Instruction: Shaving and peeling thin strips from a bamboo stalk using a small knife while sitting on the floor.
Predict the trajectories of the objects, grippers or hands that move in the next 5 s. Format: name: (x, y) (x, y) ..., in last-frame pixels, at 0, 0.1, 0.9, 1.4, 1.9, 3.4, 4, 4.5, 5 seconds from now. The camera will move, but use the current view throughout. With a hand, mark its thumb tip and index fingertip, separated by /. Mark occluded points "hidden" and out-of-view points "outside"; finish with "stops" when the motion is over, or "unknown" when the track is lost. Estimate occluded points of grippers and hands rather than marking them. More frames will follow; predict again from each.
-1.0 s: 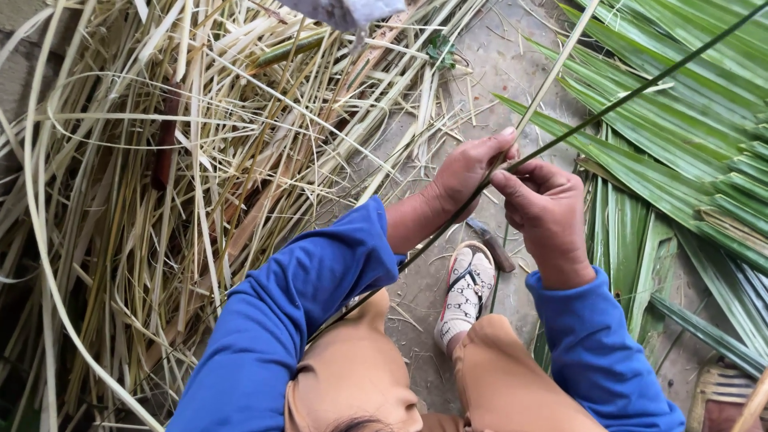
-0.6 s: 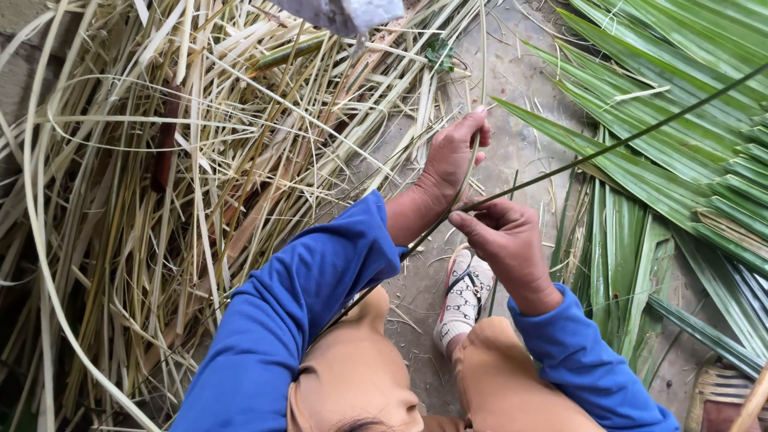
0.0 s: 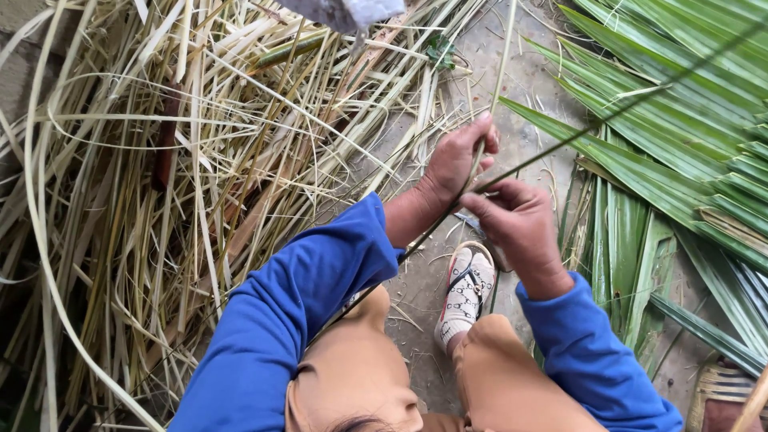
long split bamboo strip: (468, 193) (456, 205) (463, 208) (494, 175) (464, 202) (460, 188) (444, 204) (468, 172) (480, 170)
left hand: (483, 112)/(491, 143) (479, 105)/(486, 135) (485, 108)/(492, 142) (504, 131)/(511, 160) (502, 110)/(512, 144) (471, 118)/(483, 155) (463, 102)/(472, 134) (473, 115)/(478, 146) (495, 126)/(494, 158)
right hand: (461, 199)/(470, 190) (448, 214)/(456, 205) (456, 215)/(464, 207) (495, 183)/(498, 178) (457, 211)/(465, 205) (456, 192)/(463, 189) (434, 210)/(442, 204) (464, 177)/(472, 171) (466, 180)/(473, 174)

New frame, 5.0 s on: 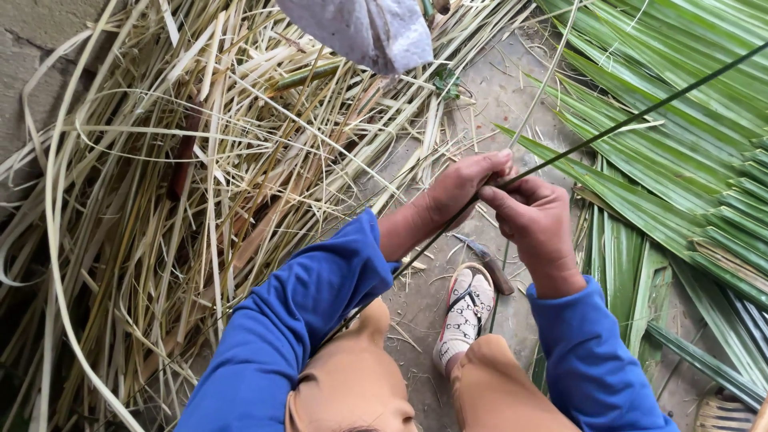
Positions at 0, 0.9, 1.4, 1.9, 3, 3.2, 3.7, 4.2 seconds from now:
long split bamboo strip: (490, 186) (493, 200) (486, 207) (493, 203) (457, 227) (443, 243) (440, 244) (447, 224)
left hand: (505, 145)/(503, 175) (498, 169)/(500, 191) (501, 174)/(500, 194) (491, 165)/(499, 188) (470, 171)/(469, 197) (458, 158)/(463, 185) (447, 207)/(439, 235) (466, 190)/(444, 192)
right hand: (476, 195)/(483, 189) (482, 205)/(488, 199) (473, 213)/(478, 209) (492, 205)/(490, 203) (461, 232)/(462, 223) (447, 250)/(447, 241) (450, 250)/(446, 243) (440, 234)/(445, 229)

